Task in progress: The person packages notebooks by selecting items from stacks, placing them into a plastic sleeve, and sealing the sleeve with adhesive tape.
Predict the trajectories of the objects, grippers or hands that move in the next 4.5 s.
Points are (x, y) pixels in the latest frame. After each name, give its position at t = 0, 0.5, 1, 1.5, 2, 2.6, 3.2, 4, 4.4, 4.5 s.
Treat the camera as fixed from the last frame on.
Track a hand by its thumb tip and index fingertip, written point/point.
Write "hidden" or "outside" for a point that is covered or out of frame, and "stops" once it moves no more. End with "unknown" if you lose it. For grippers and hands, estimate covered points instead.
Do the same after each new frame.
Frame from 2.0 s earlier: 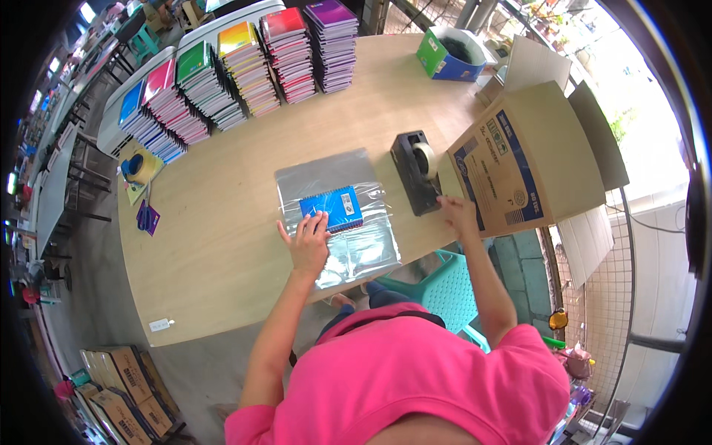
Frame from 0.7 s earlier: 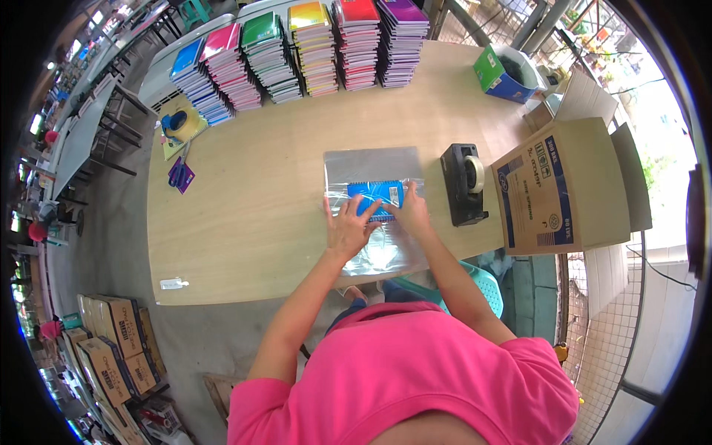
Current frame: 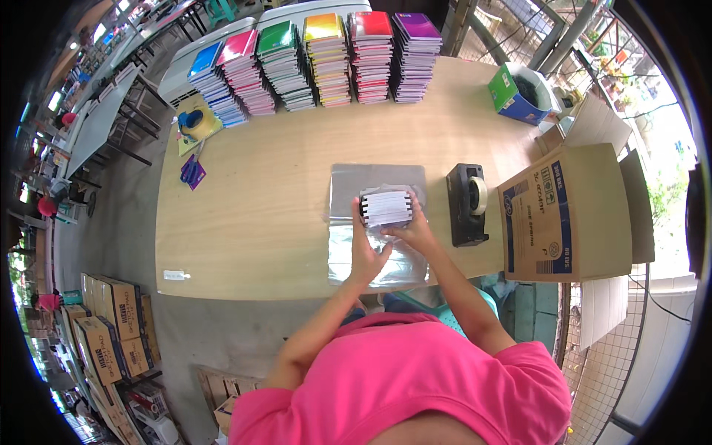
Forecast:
left hand: (387, 241)/(352, 203) (361, 238)/(359, 215) (355, 238)/(378, 217) (351, 229)/(388, 222) (392, 192)/(387, 158) (389, 218)/(385, 212) (389, 228)/(384, 216) (388, 219)/(384, 212) stops
right hand: (379, 233)/(395, 188) (418, 217)/(403, 204) (416, 209)/(414, 206) (395, 209)/(394, 206) (385, 215)/(399, 158) (386, 210)/(393, 160) (382, 212)/(388, 163) (404, 228)/(397, 217) (481, 226)/(483, 230) (484, 232)/(486, 239)

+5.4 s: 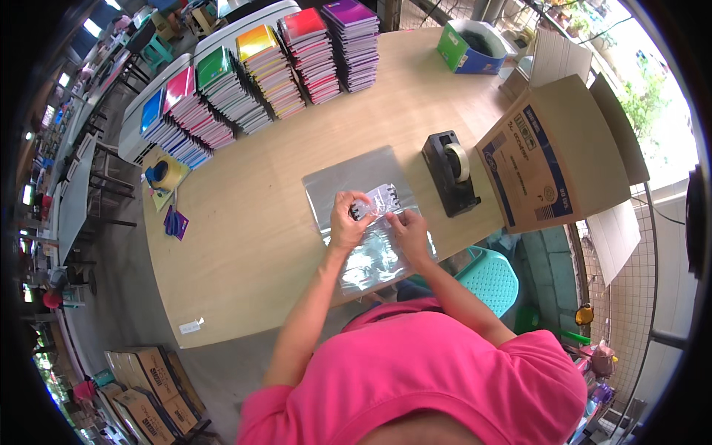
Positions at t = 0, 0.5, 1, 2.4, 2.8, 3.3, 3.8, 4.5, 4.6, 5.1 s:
plastic-wrapped pack of spiral notebooks: (376, 204) (379, 197) (369, 202) (359, 187) (358, 186) (360, 188) (358, 193) (355, 185) (354, 186) (366, 185)
left hand: (379, 218)/(367, 197) (374, 228)/(346, 184) (342, 207)/(340, 166) (352, 228)/(359, 192) (339, 236)/(365, 194) (347, 238)/(377, 202) (362, 199)/(356, 184) (364, 188)/(343, 169) (363, 190)/(345, 169) (359, 191)/(358, 184)
right hand: (386, 215)/(396, 225) (382, 220)/(388, 184) (401, 203)/(393, 172) (394, 181)/(379, 177) (390, 176)/(383, 176) (368, 183)/(357, 182) (365, 188)/(358, 143) (369, 186)/(362, 178) (372, 194)/(363, 186) (463, 184)/(466, 183)

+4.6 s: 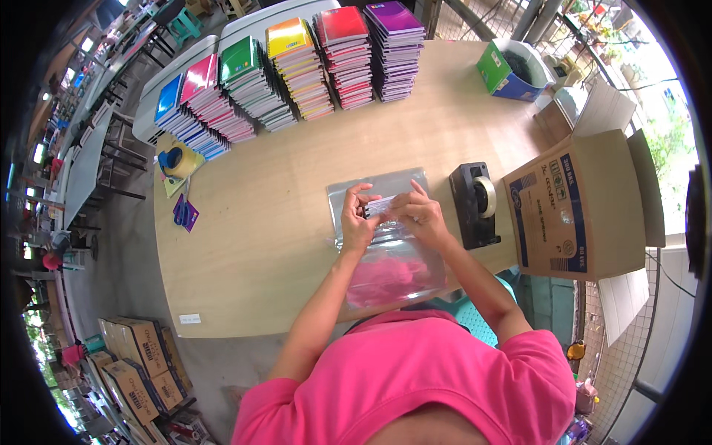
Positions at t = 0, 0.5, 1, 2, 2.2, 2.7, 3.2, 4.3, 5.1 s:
plastic-wrapped pack of spiral notebooks: (380, 210) (390, 210) (391, 214) (376, 227) (284, 242) (208, 256) (186, 271) stops
bunch of assorted spiral notebooks: hidden hidden hidden hidden hidden hidden hidden (165, 103) (161, 129)
left hand: (388, 213)/(373, 188) (384, 212)/(384, 206) (385, 212)/(385, 211) (365, 257)/(374, 230) (263, 246)/(259, 234) (195, 253)/(190, 257) (164, 136)/(157, 135) (150, 111)/(158, 104) (148, 130)/(148, 126)
right hand: (397, 218)/(390, 210) (489, 219)/(491, 217) (474, 257)/(469, 264) (387, 227)/(381, 224) (308, 258)/(311, 223) (344, 240)/(343, 228) (221, 117)/(227, 110) (214, 67)/(226, 51) (209, 71)/(223, 61)

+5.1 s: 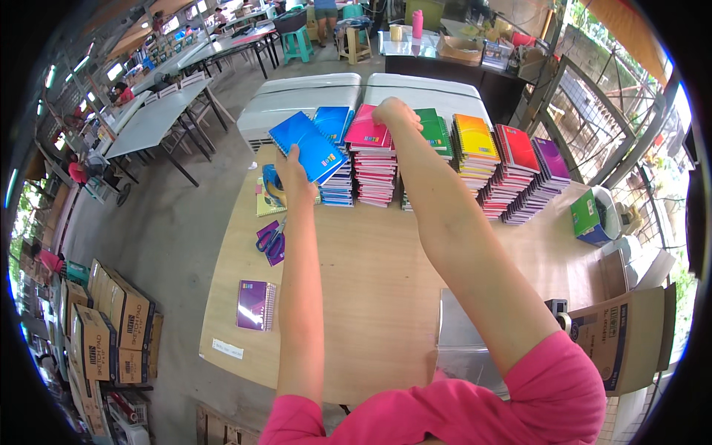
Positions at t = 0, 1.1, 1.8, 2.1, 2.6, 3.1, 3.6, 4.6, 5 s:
bunch of assorted spiral notebooks: (307, 149) (413, 195) (438, 211) (451, 211) (462, 250) (439, 241) (477, 265) (512, 403) (511, 343)
left hand: (294, 142)/(289, 135) (387, 182)/(394, 174) (434, 202)/(432, 195) (449, 204)/(444, 195) (440, 225)/(455, 229) (430, 228)/(437, 226) (462, 257)/(474, 253) (477, 417)/(517, 397) (502, 362)/(501, 316)
right hand: (380, 120)/(392, 116) (447, 115)/(451, 114) (499, 151)/(511, 141) (510, 152)/(516, 143) (495, 228)/(475, 217) (504, 169)/(493, 157) (552, 183)/(552, 165) (544, 355)/(500, 368) (497, 363)/(521, 325)

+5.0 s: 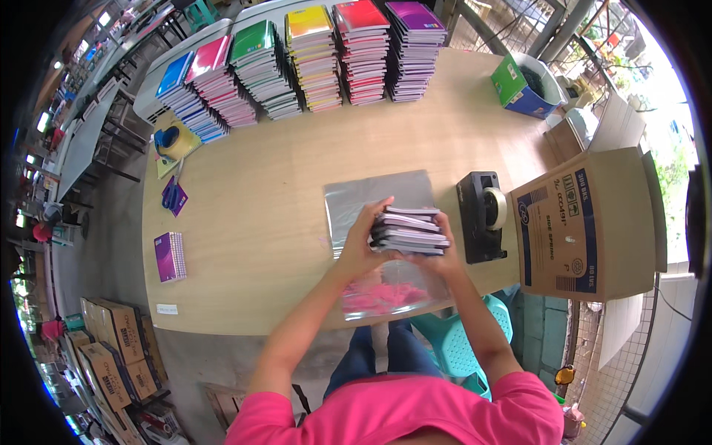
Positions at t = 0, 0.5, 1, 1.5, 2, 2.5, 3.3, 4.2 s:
bunch of assorted spiral notebooks: (409, 231) (396, 227) (391, 225) (391, 221) (402, 239) (384, 234) (381, 229) (380, 228)
clear plastic wrapping sheet: (385, 245) (385, 245) (385, 245) (385, 245) (385, 245) (385, 245) (383, 254) (383, 229)
left hand: (398, 256)/(384, 199) (403, 244)/(379, 203) (394, 252)/(373, 205) (393, 248)/(380, 206) (358, 273)/(328, 215) (349, 280)/(324, 220) (371, 296)/(368, 291) (408, 270)/(404, 236)
right hand: (405, 261)/(427, 208) (391, 255)/(417, 198) (391, 256)/(407, 202) (389, 252)/(404, 199) (394, 244)/(395, 209) (371, 244)/(370, 213) (402, 305)/(405, 285) (415, 190)/(419, 187)

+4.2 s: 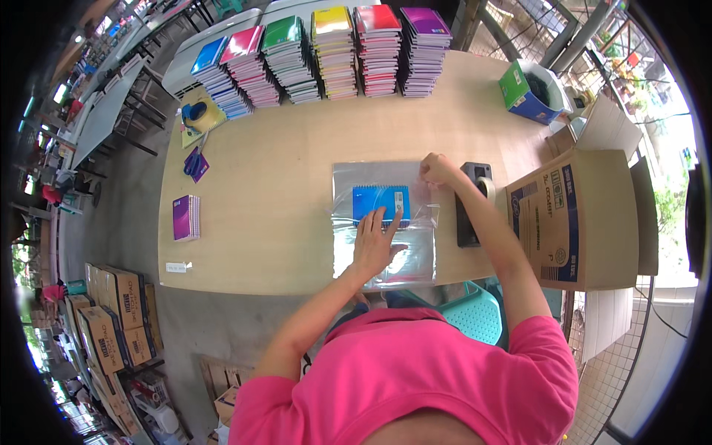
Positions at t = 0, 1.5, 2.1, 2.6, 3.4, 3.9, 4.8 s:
left hand: (402, 246)/(401, 212) (396, 258)/(403, 228) (403, 247)/(402, 216) (401, 240)/(392, 215) (373, 240)/(376, 220) (373, 239)/(376, 219) (381, 240)/(384, 219)
right hand: (416, 176)/(420, 174) (388, 177)/(387, 176) (385, 194)/(380, 194) (389, 219)/(385, 214) (411, 219)/(404, 200) (486, 225)/(485, 229) (390, 220)/(421, 189)

